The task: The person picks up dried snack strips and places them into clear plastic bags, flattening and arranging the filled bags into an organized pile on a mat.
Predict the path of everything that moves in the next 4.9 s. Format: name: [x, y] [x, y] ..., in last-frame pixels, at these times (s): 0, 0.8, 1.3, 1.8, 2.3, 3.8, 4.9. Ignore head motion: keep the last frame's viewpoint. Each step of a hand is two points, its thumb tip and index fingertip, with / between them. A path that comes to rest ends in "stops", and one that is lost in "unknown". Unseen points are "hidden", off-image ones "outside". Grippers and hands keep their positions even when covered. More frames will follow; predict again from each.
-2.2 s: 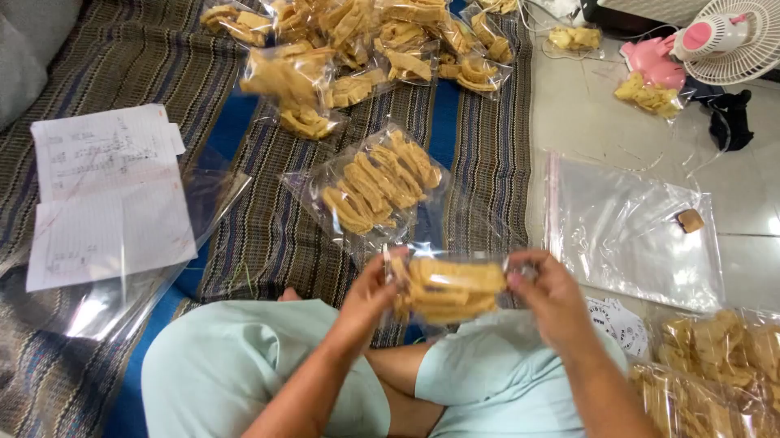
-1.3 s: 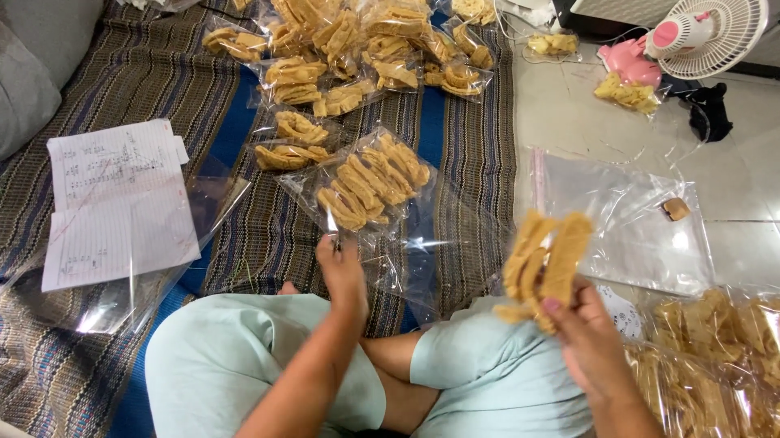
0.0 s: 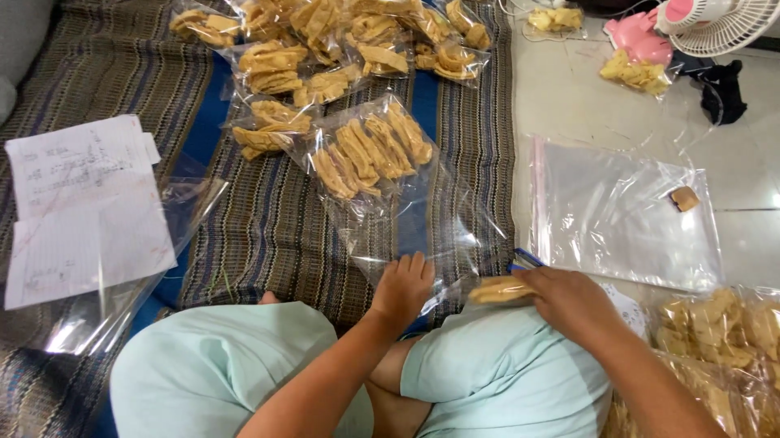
small packet of long snack strips: [502, 291] [387, 242] [362, 233] [365, 247] [367, 256] [344, 223] [328, 209]
left hand: [423, 274]/[424, 273] [434, 281]/[429, 278] [335, 211]/[340, 204] [367, 225]/[326, 227] [362, 229]/[320, 232] [351, 205]/[324, 218] [346, 200]/[314, 218]
right hand: [540, 299]/[521, 278] [411, 271]/[408, 241] [382, 234]/[372, 238] [364, 234]/[364, 215] [396, 251]/[377, 236] [376, 258]/[374, 240] [375, 261]/[377, 246]

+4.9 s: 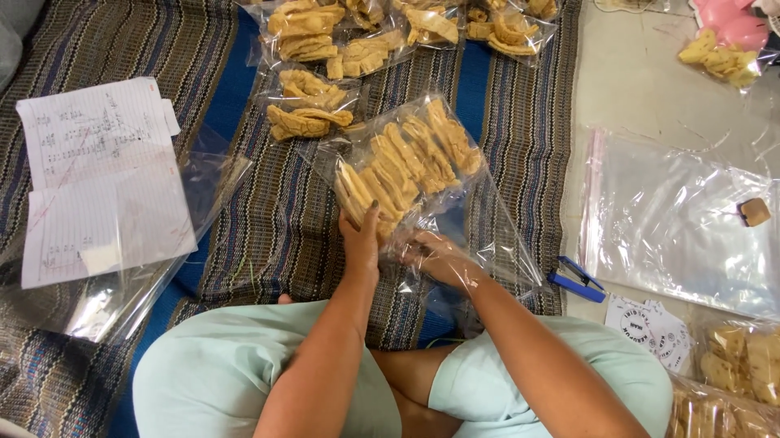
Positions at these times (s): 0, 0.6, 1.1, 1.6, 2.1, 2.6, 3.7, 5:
small packet of long snack strips: [360, 198] [352, 193] [347, 187] [344, 189] [342, 191] [340, 191] [342, 188] [357, 166]
left hand: [383, 195]/[343, 207] [388, 210]/[347, 215] [380, 204]/[335, 209] [430, 209]/[430, 181] [436, 211]/[428, 178] [435, 212]/[430, 177] [434, 210]/[430, 172] [376, 158]/[332, 138]
right hand: [406, 258]/[409, 239] [408, 257]/[404, 237] [411, 256]/[417, 249] [418, 239]/[418, 227] [415, 202]/[439, 190] [423, 194]/[428, 199] [432, 208]/[434, 196] [402, 269]/[405, 243]

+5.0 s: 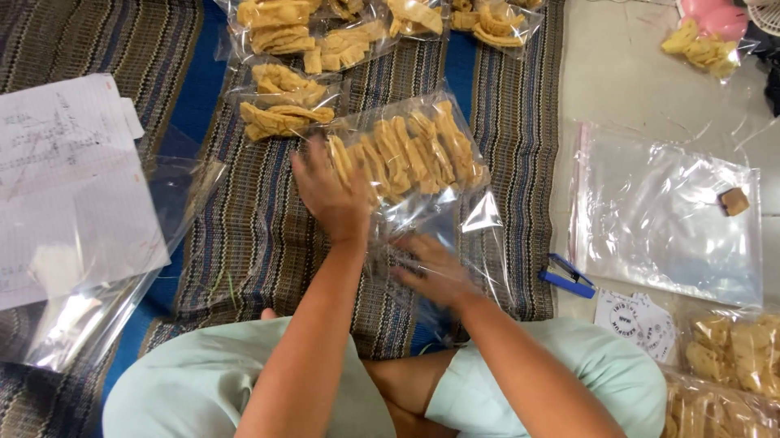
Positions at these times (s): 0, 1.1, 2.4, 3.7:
large clear bag of snack packets: [420, 201] [435, 231] [423, 206] [422, 208]
small packet of long snack strips: [341, 164] [364, 141] stops
right hand: [393, 274]/[394, 247] [391, 301]/[399, 275] [385, 210]/[381, 214] [455, 205]/[464, 182]

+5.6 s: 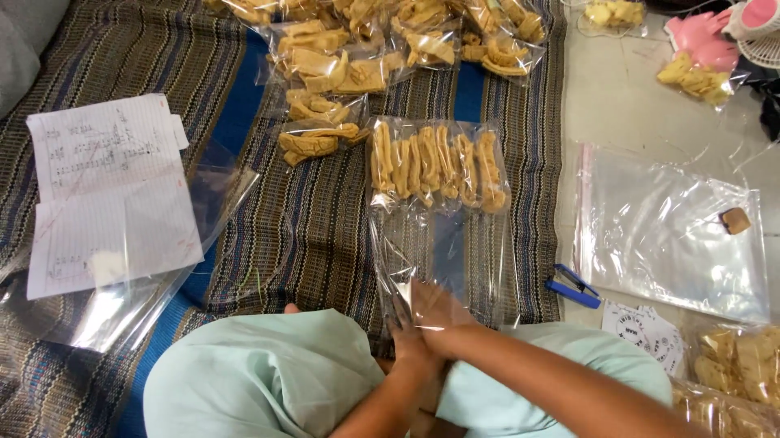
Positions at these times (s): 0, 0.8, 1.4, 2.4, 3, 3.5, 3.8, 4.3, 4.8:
large clear bag of snack packets: [439, 219] [430, 215] [428, 235] [462, 279] [462, 279] [438, 232] [442, 240] [445, 246] [447, 243]
small packet of curled snack strips: [319, 141] [319, 141] [336, 130] [522, 433] [554, 406] [521, 405] [456, 394] [458, 316] [459, 255]
left hand: [456, 343]/[438, 300] [444, 334]/[431, 297] [437, 334]/[433, 304] outside/[494, 417] outside/[503, 401] [417, 350]/[427, 311] [421, 339]/[436, 302] [427, 335]/[437, 301] [436, 351]/[443, 312]
right hand: [418, 323]/[410, 296] [402, 149]/[409, 117] [347, 159]/[362, 128] [583, 405]/[548, 369] [588, 417]/[561, 383] outside/[529, 415] [470, 437]/[451, 413] [459, 339]/[439, 313] [440, 274]/[449, 235]

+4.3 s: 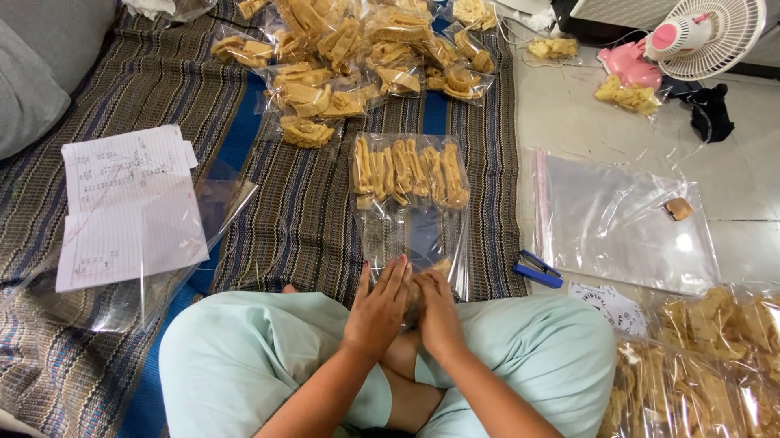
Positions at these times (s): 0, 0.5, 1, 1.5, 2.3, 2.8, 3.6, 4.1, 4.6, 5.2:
small packet of curled snack strips: [429, 282] [429, 237] [418, 225] [420, 217] [421, 207] [421, 213] [421, 209] [418, 208] [420, 214] [420, 214]
left hand: [403, 297]/[409, 267] [410, 309]/[413, 272] [424, 318]/[420, 291] [434, 314]/[418, 297] [433, 313]/[421, 302] [433, 310]/[423, 293] [428, 314]/[422, 289] [425, 319]/[421, 295] [436, 351]/[443, 328] [392, 206]/[407, 210]
right hand: [429, 298]/[412, 279] [414, 253]/[419, 218] [401, 236]/[411, 208] [406, 231]/[415, 219] [401, 229]/[401, 224] [404, 227]/[413, 234] [405, 221]/[418, 209] [399, 220]/[418, 204] [431, 304]/[420, 283] [405, 134]/[392, 120]

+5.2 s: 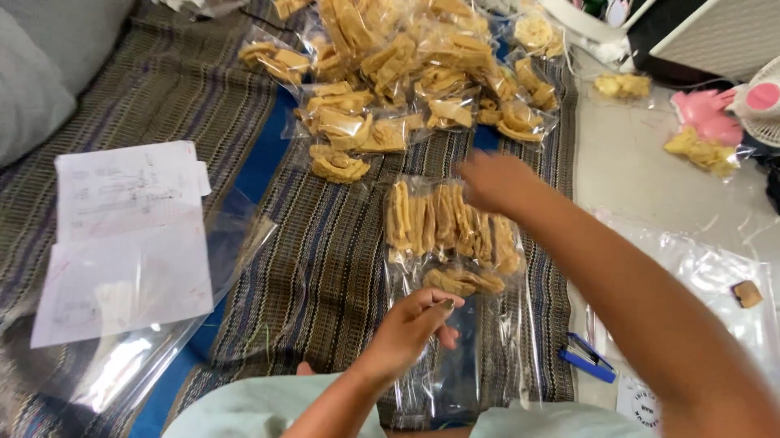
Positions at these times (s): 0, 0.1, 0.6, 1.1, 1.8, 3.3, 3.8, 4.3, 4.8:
small packet of wide snack strips: [342, 127] [342, 127] [386, 96] [462, 74] [238, 129] stops
small packet of flat snack pieces: [390, 133] [390, 133] [390, 133] [390, 133] [385, 133] [390, 254] [341, 241] [380, 337] [380, 337]
small packet of golden snack strips: [448, 113] [448, 113] [448, 113] [448, 113] [448, 113] [460, 129] [483, 291] [478, 434] outside
left hand: [450, 307]/[465, 308] [443, 295]/[460, 297] [444, 299]/[459, 294] [447, 295]/[458, 293] [444, 297]/[455, 293] [404, 261]/[388, 253] [366, 256]/[341, 244] [482, 433]/[453, 357] outside
right hand: [467, 199]/[450, 176] [426, 153]/[399, 129] [393, 118]/[399, 105] [480, 64]/[477, 74] [400, 141]/[386, 138] [465, 150]/[475, 153] [496, 350]/[504, 327] outside outside

